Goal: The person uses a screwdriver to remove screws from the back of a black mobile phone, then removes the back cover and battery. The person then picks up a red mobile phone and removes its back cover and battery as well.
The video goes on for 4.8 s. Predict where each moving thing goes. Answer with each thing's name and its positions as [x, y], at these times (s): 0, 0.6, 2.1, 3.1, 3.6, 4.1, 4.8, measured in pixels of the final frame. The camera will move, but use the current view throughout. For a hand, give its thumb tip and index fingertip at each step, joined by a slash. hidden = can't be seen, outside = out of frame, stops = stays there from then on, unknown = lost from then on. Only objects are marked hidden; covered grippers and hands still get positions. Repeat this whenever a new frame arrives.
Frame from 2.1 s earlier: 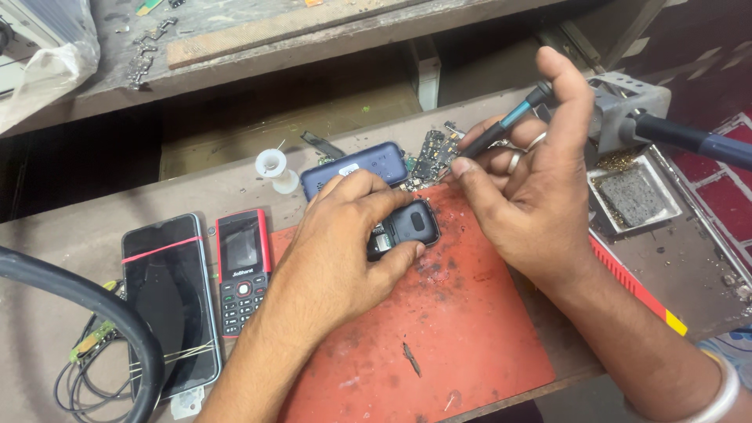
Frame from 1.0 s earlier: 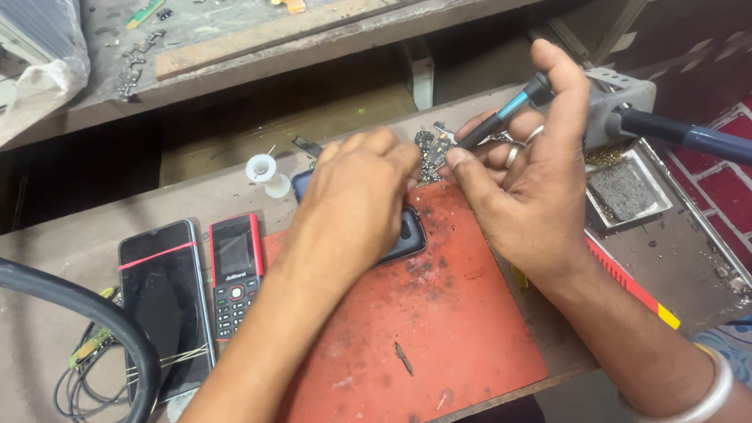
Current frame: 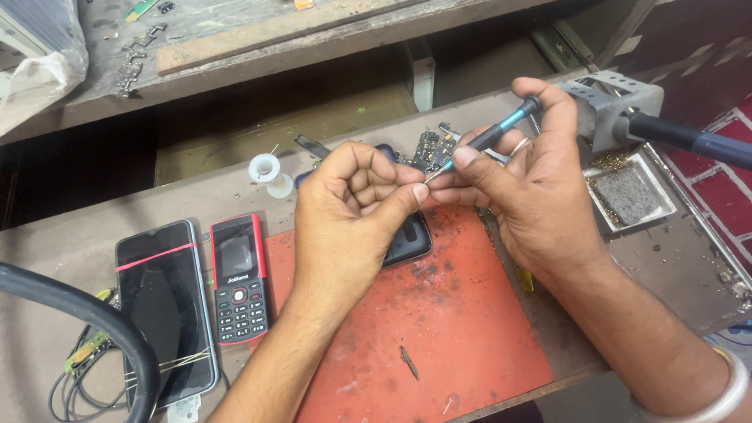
black and teal precision screwdriver: [486, 137] [488, 137] [491, 134] [472, 153] [469, 154] [468, 152] [449, 174]
tiny screw: [424, 182] [424, 182] [427, 180] [420, 209] [420, 211] [420, 211] hidden
left hand: [416, 186]/[397, 182] [417, 186]/[398, 180] [399, 214]/[400, 160] [421, 269]/[402, 210] stops
right hand: [470, 151]/[520, 81] [470, 149]/[521, 80] [468, 149]/[523, 77] [448, 174]/[495, 89] [446, 178]/[491, 89] [443, 180]/[490, 86] [428, 202]/[453, 116]

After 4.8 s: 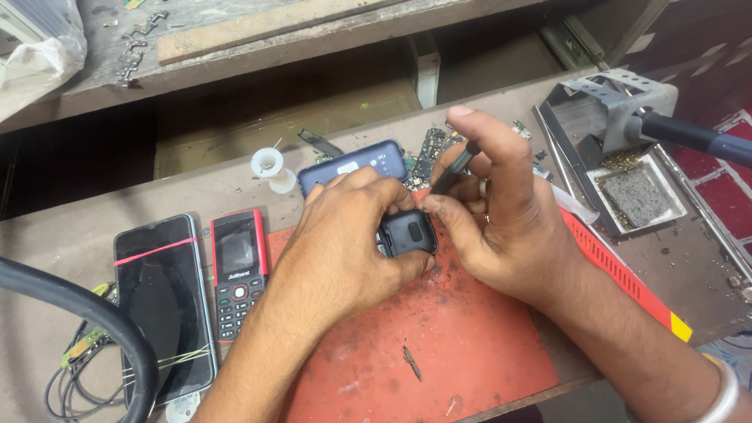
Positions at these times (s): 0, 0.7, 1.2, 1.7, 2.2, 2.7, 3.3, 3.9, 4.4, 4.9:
black mobile phone: [397, 236] [397, 235] [396, 234] [390, 237] [381, 242] [381, 244] stops
left hand: [423, 268]/[409, 206] [431, 279]/[414, 203] [432, 277]/[411, 203] [413, 277]/[407, 206] [384, 277]/[371, 228] [386, 280]/[373, 228] [387, 287]/[368, 227] [384, 281]/[366, 229] stops
right hand: [431, 200]/[460, 113] [438, 183]/[440, 121] [442, 180]/[434, 125] [447, 175]/[447, 101] [437, 185]/[441, 109] [452, 180]/[450, 107] [439, 177]/[450, 106] [447, 172]/[453, 108] [442, 181]/[443, 116] [451, 184]/[448, 118]

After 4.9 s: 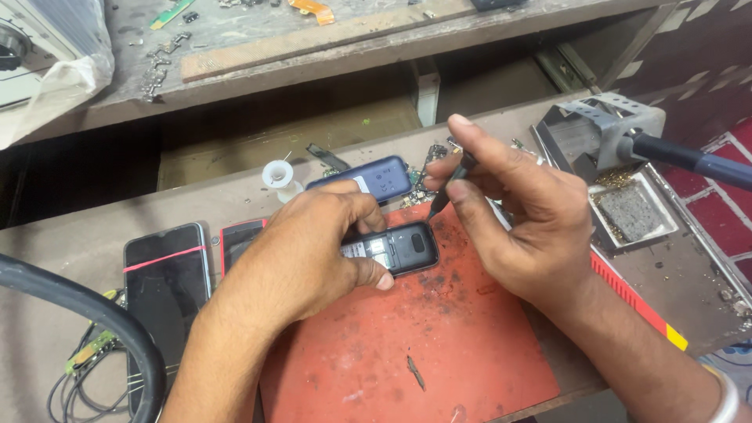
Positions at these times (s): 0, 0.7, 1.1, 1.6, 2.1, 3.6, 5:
black and teal precision screwdriver: [452, 182] [455, 185] [453, 187] [451, 180] [456, 178] [514, 146] [507, 144]
left hand: [393, 285]/[376, 231] [393, 287]/[376, 232] [394, 287]/[377, 232] [393, 288]/[371, 234] [394, 286]/[377, 233] [333, 203]/[347, 198] [393, 189]/[376, 189]
right hand: [460, 191]/[460, 126] [452, 184]/[453, 120] [449, 186]/[447, 123] [444, 181]/[445, 117] [449, 179]/[457, 122] [485, 143]/[540, 84] [486, 163]/[542, 80]

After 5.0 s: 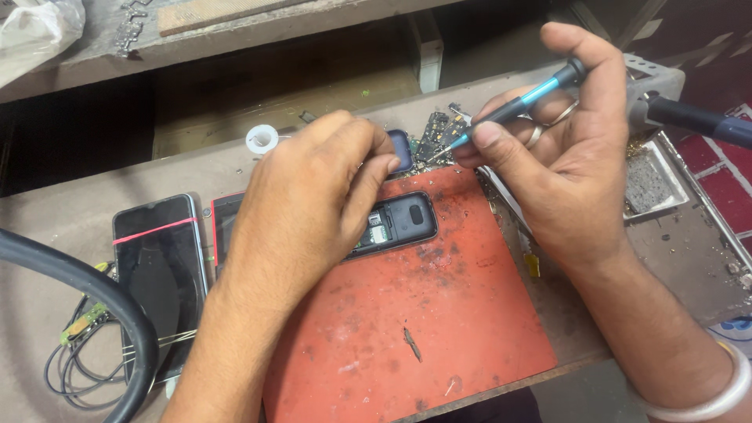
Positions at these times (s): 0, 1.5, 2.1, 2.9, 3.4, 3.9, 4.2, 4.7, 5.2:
black and teal precision screwdriver: [511, 110] [513, 115] [514, 111] [488, 141] [473, 155] [473, 154] [473, 156] [466, 181] [468, 181]
tiny screw: hidden [426, 170] [430, 170] [439, 211] [435, 226] [434, 227] [434, 227] hidden hidden
left hand: [389, 160]/[371, 159] [422, 176]/[407, 144] [432, 183]/[413, 128] [418, 263]/[416, 187] [408, 250]/[416, 190] [405, 248]/[412, 192] [408, 247]/[412, 194] [411, 255]/[416, 195] [412, 255]/[417, 195]
right hand: [487, 131]/[551, 39] [489, 131]/[569, 29] [493, 126]/[564, 29] [472, 162]/[503, 58] [456, 179]/[471, 78] [457, 180]/[471, 76] [457, 180]/[469, 78] [453, 209]/[452, 120] [455, 206]/[458, 123]

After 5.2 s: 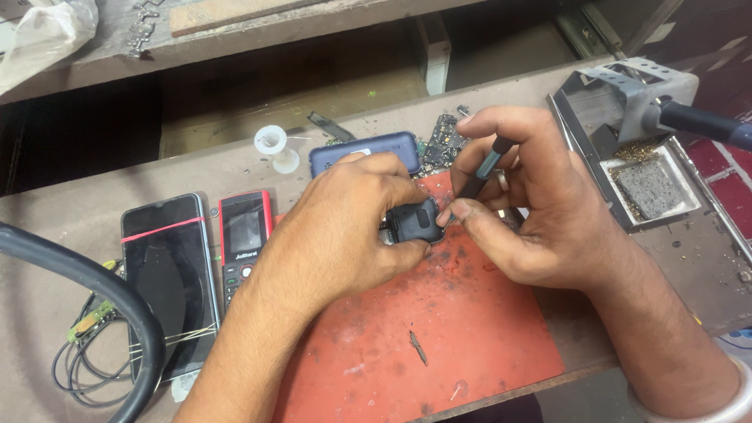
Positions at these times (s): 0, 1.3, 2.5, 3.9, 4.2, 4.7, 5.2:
black and teal precision screwdriver: [477, 181] [477, 184] [471, 192] [467, 195] [468, 193] [477, 198] [467, 192]
right hand: [463, 206]/[469, 124] [463, 211]/[471, 133] [458, 194]/[491, 137] [486, 191]/[488, 160] [484, 190]/[487, 158] [473, 185]/[486, 146] [475, 182]/[484, 153]

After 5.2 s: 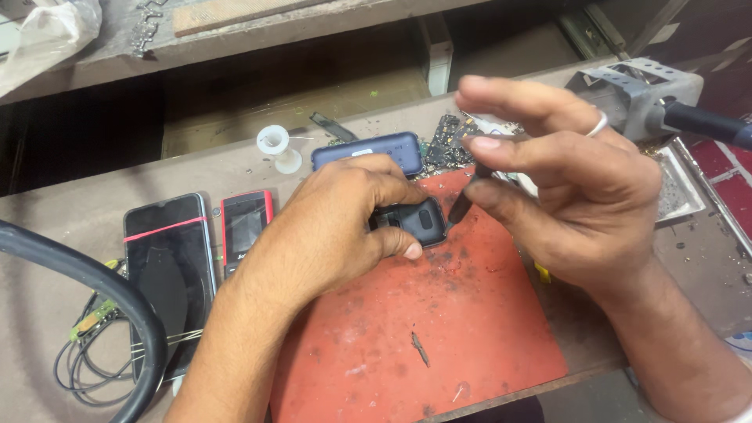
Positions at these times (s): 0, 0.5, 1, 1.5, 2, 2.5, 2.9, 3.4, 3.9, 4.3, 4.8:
black and teal precision screwdriver: [469, 193] [461, 201] [467, 198] [467, 198] [470, 194] [507, 150] [576, 116] [528, 171] hidden hidden hidden
black mobile phone: [403, 223] [404, 223] [405, 223] [402, 222] [402, 223] [404, 222] [399, 220] [396, 222] [387, 230] [381, 223] [353, 148]
blue phone back cover: [365, 153] [365, 153] [365, 153] [365, 153] [365, 153] [365, 153] [365, 153] [365, 153] [360, 158] [369, 150] [478, 118]
left hand: [418, 256]/[429, 198] [421, 258]/[429, 195] [421, 256]/[429, 198] [419, 258]/[429, 198] [418, 257]/[427, 195] [417, 254]/[426, 194] [413, 251]/[418, 186] [402, 262]/[410, 187] [388, 261]/[405, 202] [375, 258]/[392, 207] [370, 133]/[371, 88]
right hand: [476, 183]/[485, 153] [476, 196]/[479, 163] [479, 189]/[483, 159] [483, 185]/[495, 168] [477, 186]/[510, 169] [524, 124]/[565, 95] [589, 110]/[627, 98] [544, 175]/[553, 173] [399, 173]/[381, 139] [404, 156]/[379, 117] [486, 110]/[485, 118]

